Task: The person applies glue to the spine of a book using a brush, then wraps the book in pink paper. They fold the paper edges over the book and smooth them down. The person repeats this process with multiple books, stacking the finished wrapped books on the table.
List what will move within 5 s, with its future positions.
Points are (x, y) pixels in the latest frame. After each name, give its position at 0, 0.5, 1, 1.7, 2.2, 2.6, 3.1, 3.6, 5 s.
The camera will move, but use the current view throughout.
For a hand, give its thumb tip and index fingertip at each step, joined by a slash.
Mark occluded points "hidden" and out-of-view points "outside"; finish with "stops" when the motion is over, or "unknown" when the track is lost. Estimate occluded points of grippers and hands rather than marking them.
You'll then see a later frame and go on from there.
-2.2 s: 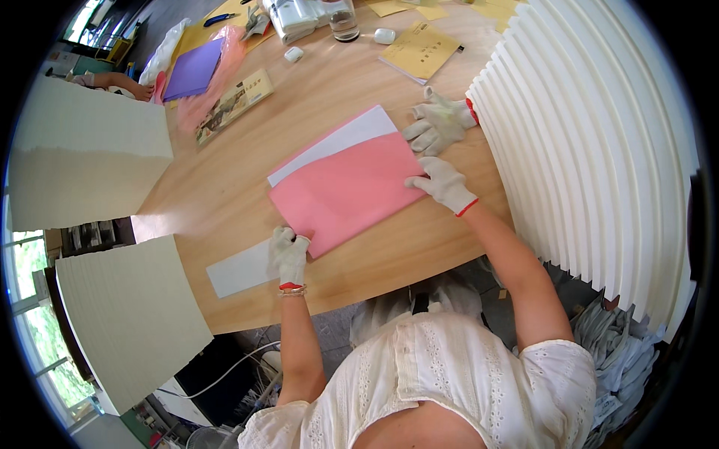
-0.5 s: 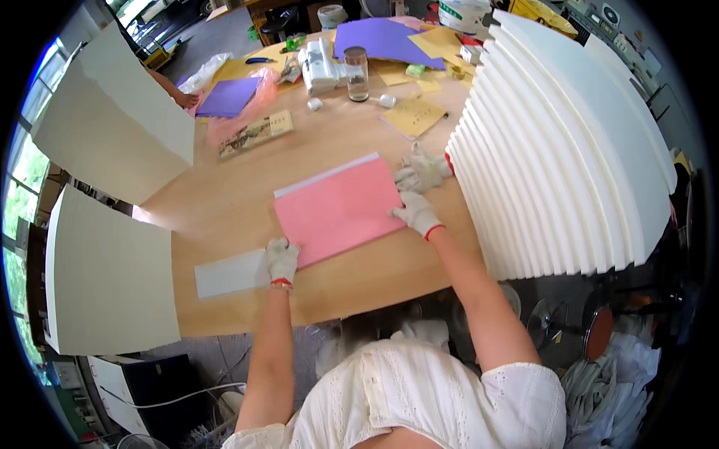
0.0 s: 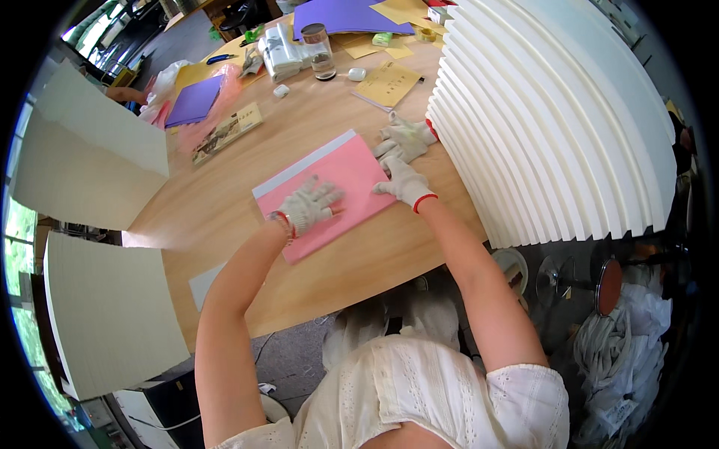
folded pink cover with white pages: (334, 189) (323, 190) (332, 189) (333, 191) (330, 191) (332, 189) (326, 189) (334, 192) (311, 201)
left hand: (315, 217)/(342, 200) (300, 232)/(349, 217) (300, 230)/(347, 215) (302, 231)/(344, 217) (308, 231)/(343, 218) (294, 235)/(342, 218) (319, 226)/(350, 217) (295, 234)/(345, 217) (309, 229)/(313, 225)
right hand: (376, 190)/(388, 170) (329, 254)/(327, 251) (294, 276)/(293, 275) (301, 267)/(302, 263) (284, 278)/(285, 278) (391, 217)/(391, 214) (308, 269)/(307, 266) (343, 247)/(344, 246) (361, 156)/(356, 160)

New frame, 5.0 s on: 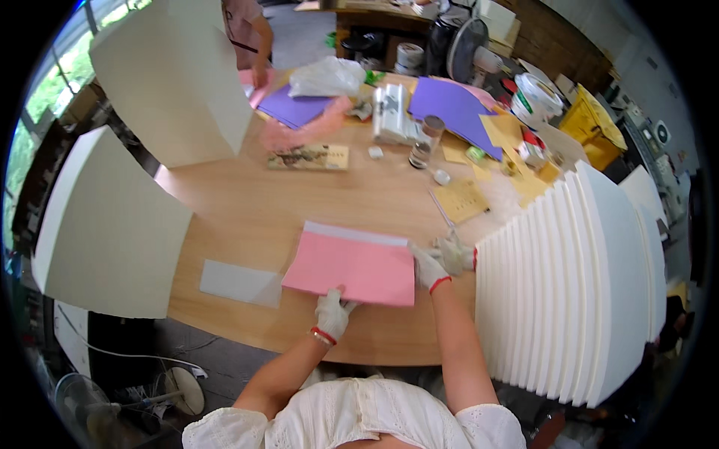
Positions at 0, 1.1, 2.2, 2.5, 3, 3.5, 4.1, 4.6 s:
folded pink cover with white pages: (353, 266) (305, 113) stops
stack of large purple and yellow sheets: (452, 112) (452, 112) (456, 96) (454, 80) (452, 103) (442, 97) (411, 112) (409, 114)
left hand: (336, 285)/(339, 281) (270, 140)/(261, 133) (330, 129)/(331, 123) (371, 110)/(374, 99) (422, 101)/(429, 95) (402, 86)/(406, 84) (356, 98)/(359, 97) (346, 104)/(358, 95)
right hand: (407, 248)/(400, 248) (323, 129)/(323, 129) (476, 115)/(470, 101) (472, 101)/(472, 92) (435, 108)/(436, 104) (435, 112)/(437, 104) (470, 133)/(473, 131) (470, 130)/(470, 130)

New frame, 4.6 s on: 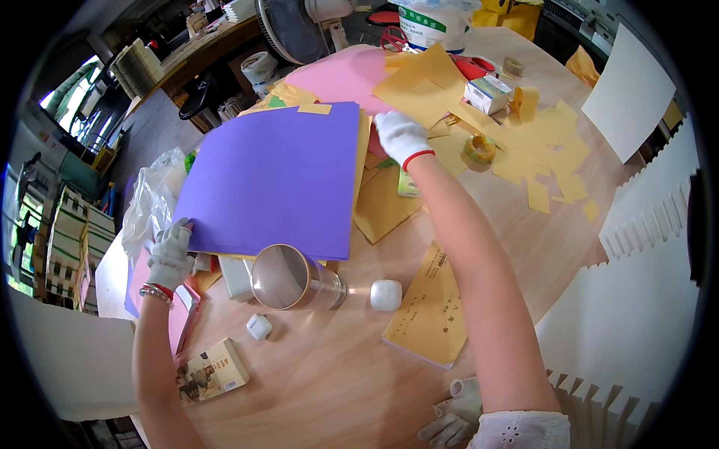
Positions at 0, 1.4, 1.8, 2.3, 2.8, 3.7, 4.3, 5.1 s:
stack of large purple and yellow sheets: (275, 182) (310, 175) stops
large pink paper sheet: (346, 79) (248, 163) (178, 216) (131, 264) (72, 334) hidden outside outside
large pink paper sheet: hidden (317, 151) (236, 146) (218, 194) (211, 230) (216, 225) stops
left hand: (185, 254)/(188, 227) (192, 136)/(188, 146) (107, 179)/(105, 184) (83, 208)/(85, 204) unknown
right hand: (384, 127)/(384, 124) (352, 178)/(363, 154) (242, 163)/(282, 104) (271, 187)/(291, 179) (208, 158)/(214, 131) outside/(386, 432) outside (443, 404)/(432, 395)

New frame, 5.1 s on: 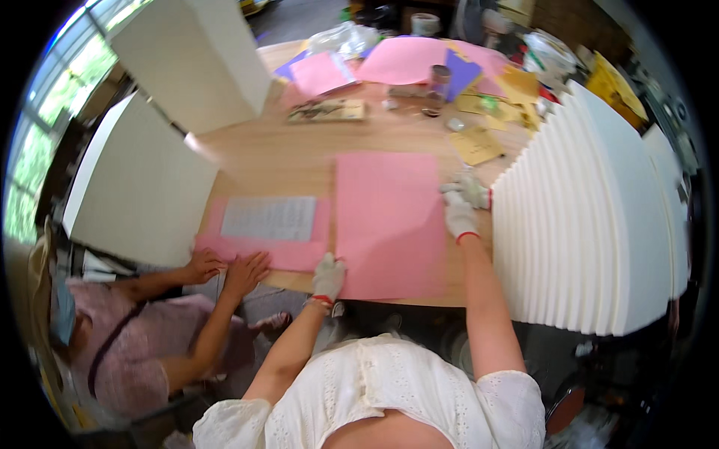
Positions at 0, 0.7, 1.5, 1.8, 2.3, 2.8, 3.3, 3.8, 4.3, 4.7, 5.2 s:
stack of printed white pages: (268, 218) (268, 218) (255, 223) (253, 223) (255, 219) (257, 216) (262, 219) (267, 219) (256, 205) (249, 220) (169, 228)
left hand: (340, 261)/(333, 262) (273, 261)/(274, 256) (267, 267)/(277, 267) (269, 263)/(273, 263) (268, 247)/(274, 245) (259, 259)/(268, 258) (234, 210)/(229, 210) (240, 205)/(239, 208) (286, 231)/(279, 223) (243, 236)/(235, 233) (136, 226)/(138, 220)
right hand: (452, 204)/(448, 198) (318, 284)/(318, 265) (323, 202)/(333, 191) (303, 201)/(307, 196) (305, 197)/(309, 197) (333, 238)/(333, 235) (314, 229)/(316, 226) (309, 230)/(316, 229) (286, 239)/(288, 228) (283, 254)/(284, 235) (286, 267)/(285, 245)

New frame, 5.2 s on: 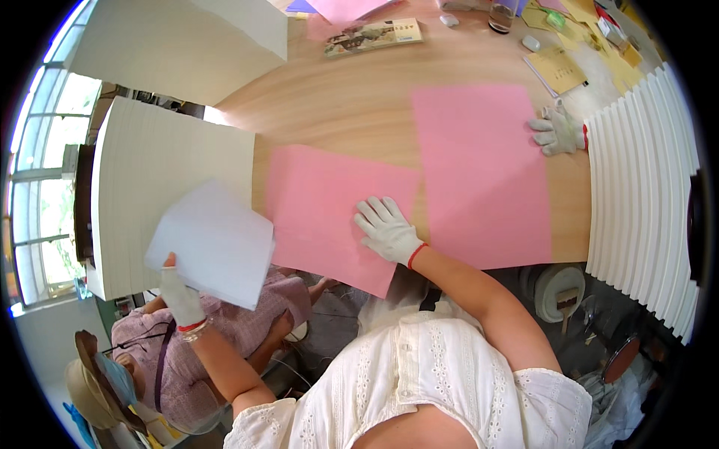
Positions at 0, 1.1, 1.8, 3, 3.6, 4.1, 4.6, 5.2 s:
creased pink paper sheet: (335, 216) (348, 204) (307, 204) stops
stack of printed white pages: (213, 241) (85, 218) (181, 217) (481, 222) (571, 218) (515, 165) (463, 176) (495, 200)
left hand: (174, 256)/(175, 246) (309, 261)/(310, 248) unknown
right hand: (367, 241)/(362, 217) (370, 275)/(360, 258) (549, 250)/(523, 233) (574, 199)/(577, 173) (605, 199)/(589, 159) (598, 363)/(642, 357) (536, 242)/(545, 212) (564, 216)/(570, 202)

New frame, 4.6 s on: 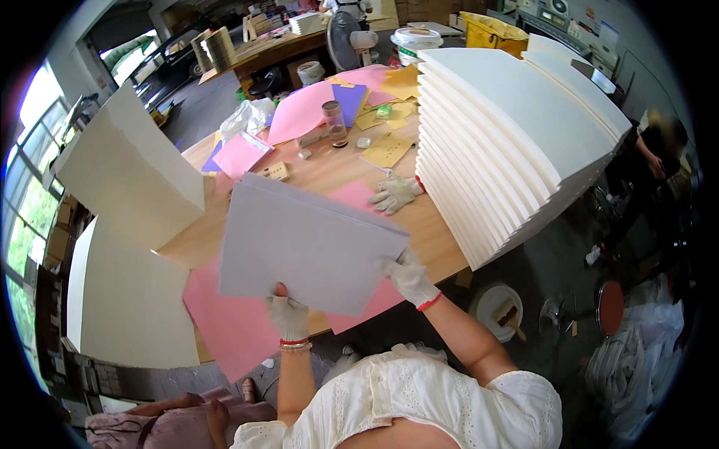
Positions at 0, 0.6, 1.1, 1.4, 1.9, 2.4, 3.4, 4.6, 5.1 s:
stack of printed white pages: (306, 245) (344, 256) (349, 263) (348, 258) (351, 261) (348, 263) (392, 300) (351, 239) (353, 252)
left hand: (282, 287)/(272, 275) (289, 263)/(284, 242) (299, 281)/(291, 262) (300, 278)/(288, 260) (299, 278)/(299, 266) (304, 280)/(302, 269) (374, 334)/(374, 331) (321, 261)/(319, 245) (319, 269)/(312, 260)
right hand: (377, 262)/(376, 243) (399, 238)/(394, 226) (395, 251)/(402, 222) (390, 251)/(399, 219) (396, 247)/(398, 230) (395, 248)/(398, 229) (428, 281)/(429, 268) (379, 234)/(379, 206) (377, 236)/(381, 209)

